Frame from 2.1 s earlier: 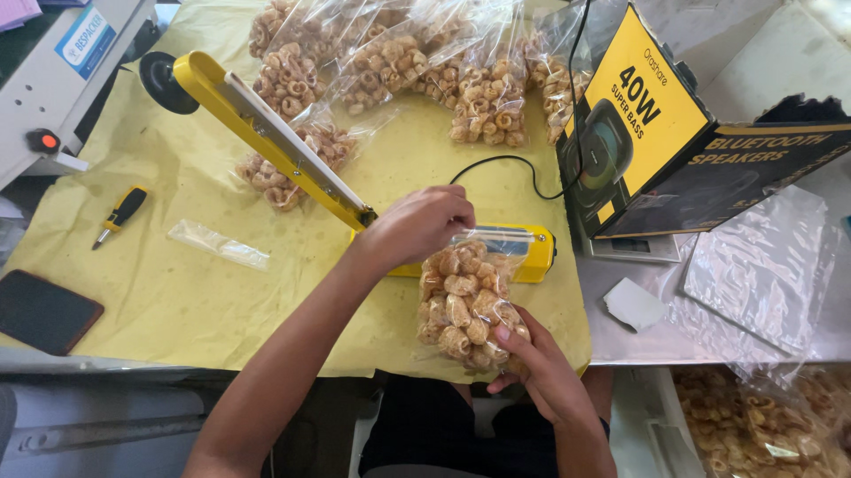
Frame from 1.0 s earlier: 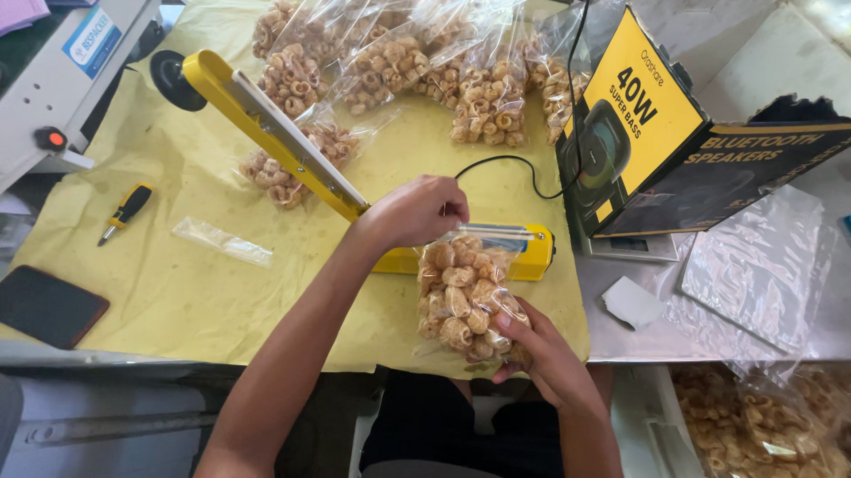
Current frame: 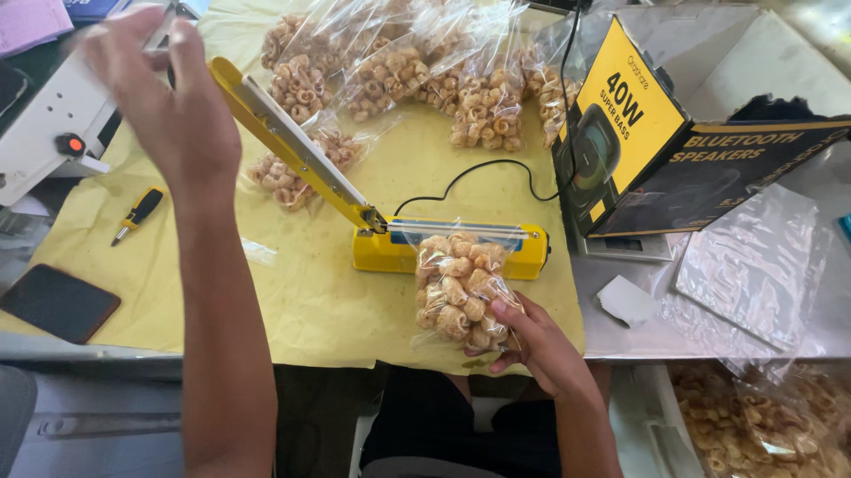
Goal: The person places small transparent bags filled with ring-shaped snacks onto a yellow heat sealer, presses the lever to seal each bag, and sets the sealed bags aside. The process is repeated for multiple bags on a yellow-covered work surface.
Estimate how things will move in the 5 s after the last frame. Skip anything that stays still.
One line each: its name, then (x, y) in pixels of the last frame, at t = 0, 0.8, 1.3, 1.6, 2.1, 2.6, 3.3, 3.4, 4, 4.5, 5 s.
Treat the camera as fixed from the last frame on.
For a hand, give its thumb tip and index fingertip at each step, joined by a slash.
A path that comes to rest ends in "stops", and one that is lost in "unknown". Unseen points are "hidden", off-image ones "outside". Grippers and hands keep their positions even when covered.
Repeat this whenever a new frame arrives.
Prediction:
clear bag of ring snacks: (461, 292) (470, 300) (471, 305) (474, 304) (477, 305) (481, 303) (481, 304) (481, 304) (482, 303) (470, 289) (466, 288)
yellow heat sealer lever: (289, 143) (454, 223) (453, 223) (452, 221) (452, 222) (452, 220) (453, 219) (453, 219) (453, 218) (383, 126) (282, 136)
left hand: (173, 13)/(180, 12) (573, 217)/(569, 221) (574, 222)/(567, 224) (572, 223)/(568, 226) (573, 226)/(568, 226) (571, 225)/(566, 225) (573, 225)/(568, 224) (572, 225)/(568, 224) (571, 225)/(568, 225) (377, 14)/outside (438, 106)/(438, 102)
right hand: (498, 301)/(483, 291) (501, 299)/(486, 290) (504, 297)/(490, 284) (507, 294)/(490, 283) (511, 298)/(494, 282) stops

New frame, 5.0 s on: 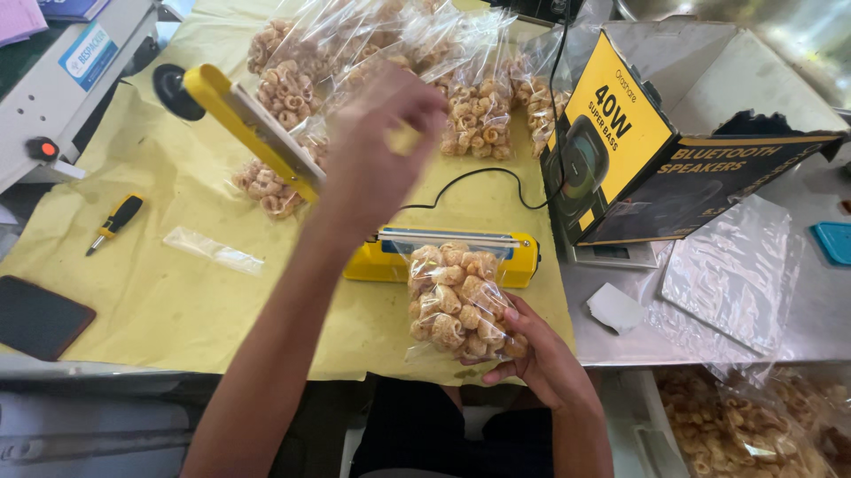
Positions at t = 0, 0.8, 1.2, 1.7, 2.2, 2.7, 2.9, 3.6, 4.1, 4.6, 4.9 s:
left hand: (434, 121)/(435, 117) (514, 231)/(512, 223) (504, 224)/(506, 222) (434, 230)/(442, 234) (407, 231)/(418, 231) (446, 238)/(458, 234) (464, 241)/(471, 236) (501, 248)/(506, 245) (505, 247)/(525, 235) (468, 232)/(486, 219) (440, 230)/(461, 216)

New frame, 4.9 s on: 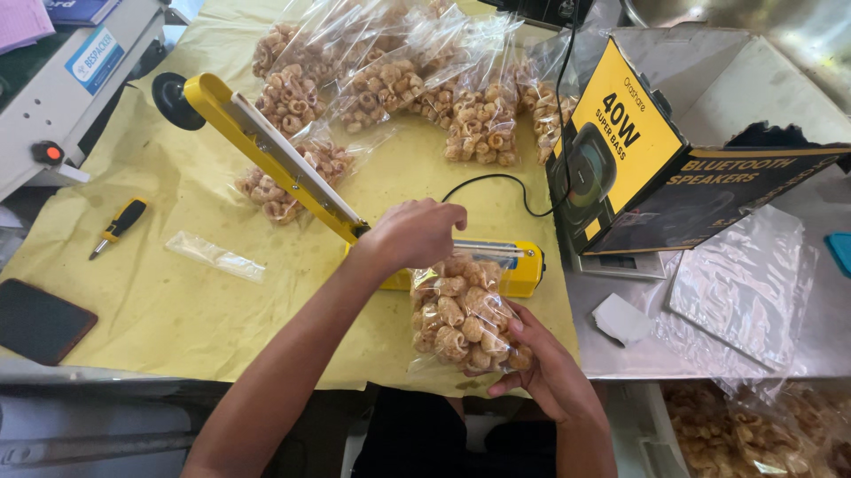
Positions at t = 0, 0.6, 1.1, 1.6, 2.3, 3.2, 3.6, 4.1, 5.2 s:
clear bag of ring snacks: (463, 312) (463, 309) (462, 310) (464, 315) (483, 303) (466, 328) (479, 344) (483, 352) (514, 385)
left hand: (438, 236)/(460, 221) (408, 224)/(419, 228) (398, 224)/(397, 231) (414, 238)/(410, 238) (446, 318)/(417, 263) (461, 359)/(453, 310) (469, 369)/(462, 309) (462, 296)/(468, 292) (482, 332)/(497, 329)
right hand: (517, 319)/(490, 301) (519, 321)/(490, 300) (517, 322)/(489, 303) (518, 339)/(493, 310) (495, 366)/(520, 285) (480, 343)/(492, 294) (521, 303)/(512, 289) (527, 301)/(517, 296) (524, 422)/(539, 352)

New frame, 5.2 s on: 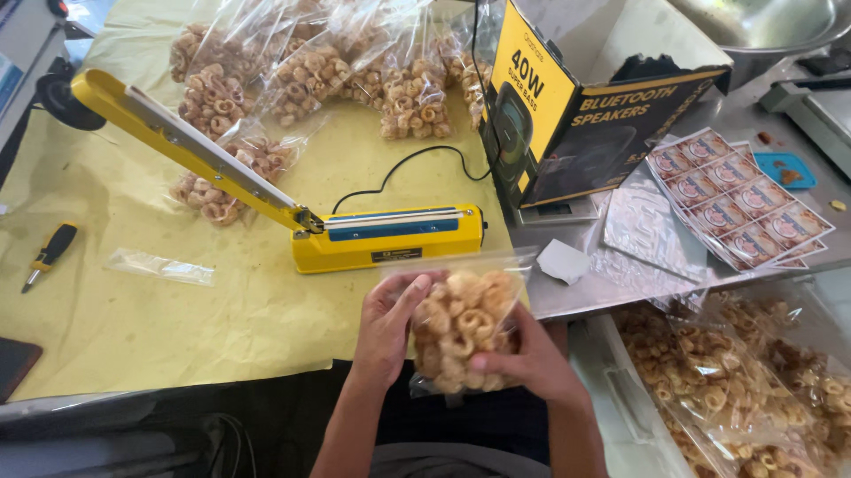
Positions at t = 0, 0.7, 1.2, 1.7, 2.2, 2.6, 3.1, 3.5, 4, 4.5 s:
clear bag of ring snacks: (233, 177) (233, 177) (218, 172) (108, 151) (91, 284) (388, 273) (390, 253) (385, 253) (379, 253) (371, 253)
left hand: (424, 281)/(438, 276) (209, 194)/(203, 194) (284, 146)/(279, 140) (15, 88)/(11, 94) outside (341, 245)/(335, 240) (335, 215)/(328, 211) (323, 190)/(333, 185) (320, 169)/(322, 166) (283, 150)/(298, 141)
right hand: (478, 359)/(490, 297) (765, 292)/(743, 283) (765, 288)/(749, 287) (711, 282)/(700, 283) (613, 280)/(606, 278) (430, 254)/(433, 234) (451, 212)/(465, 208) (464, 180)/(471, 173) (451, 185)/(457, 175) (454, 194)/(454, 174)

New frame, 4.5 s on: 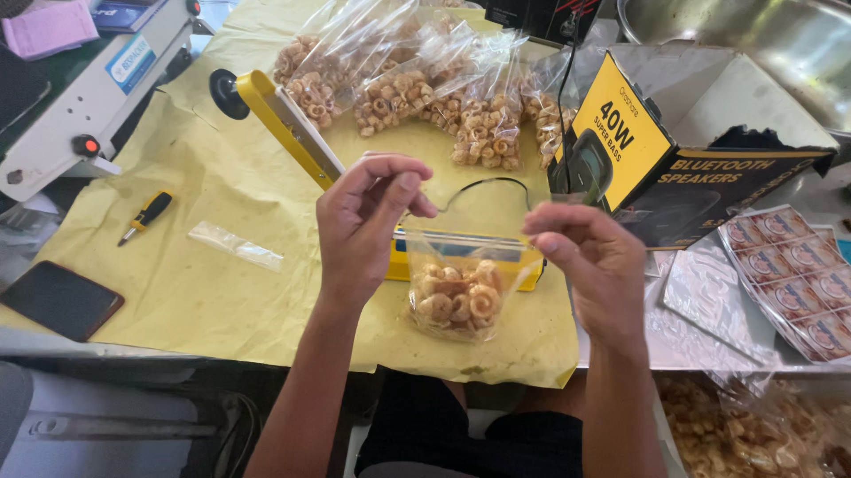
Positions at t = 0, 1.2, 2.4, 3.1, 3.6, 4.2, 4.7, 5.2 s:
clear bag of ring snacks: (457, 281) (453, 297) (466, 301) (460, 303) (462, 305) (464, 312) stops
left hand: (411, 176)/(422, 168) (414, 274)/(420, 272) (432, 290)/(422, 251) (408, 279)/(402, 254) (421, 288)/(418, 255) (466, 300)/(460, 283) (448, 294)/(438, 284) (469, 303)/(455, 285)
right hand: (549, 239)/(552, 220) (477, 299)/(477, 286) (530, 285)/(553, 260) (537, 288)/(544, 275) (527, 297)/(536, 266) (516, 305)/(529, 282) (500, 302)/(512, 292) (525, 299)/(535, 292)

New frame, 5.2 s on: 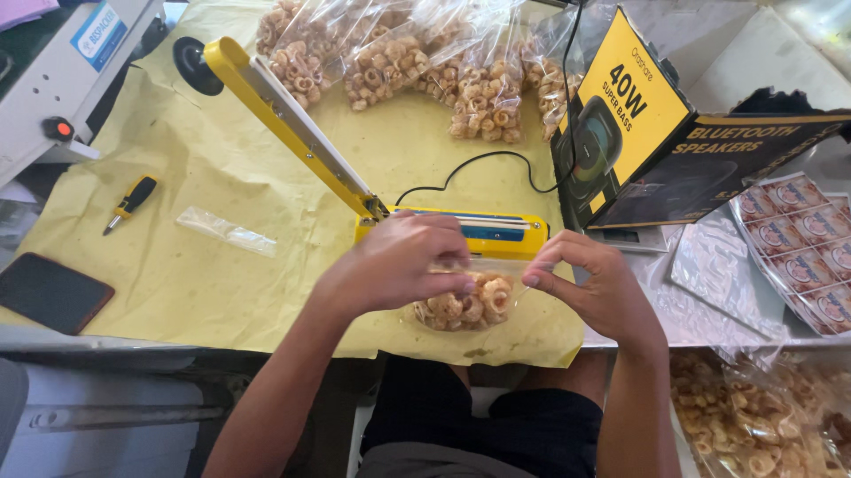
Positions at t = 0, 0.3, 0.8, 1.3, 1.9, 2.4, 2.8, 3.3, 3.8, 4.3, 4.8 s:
yellow heat sealer lever: (290, 126) (290, 126) (290, 126) (290, 126) (290, 126) (290, 126) (346, 115) (455, 208) stops
left hand: (469, 288)/(454, 270) (480, 279)/(468, 271) (469, 236)/(454, 233) (463, 215)/(461, 208) (474, 218)/(491, 213) (191, 68)/(176, 53) outside (581, 197)/(577, 202) (573, 211)/(570, 215) stops
right hand: (528, 282)/(538, 274) (508, 333)/(510, 247) (493, 333)/(485, 293) (498, 302)/(485, 283) (499, 292)/(485, 279) (501, 293)/(486, 281) (499, 293)/(486, 280) (504, 291)/(487, 280) (505, 289)/(493, 275) stops

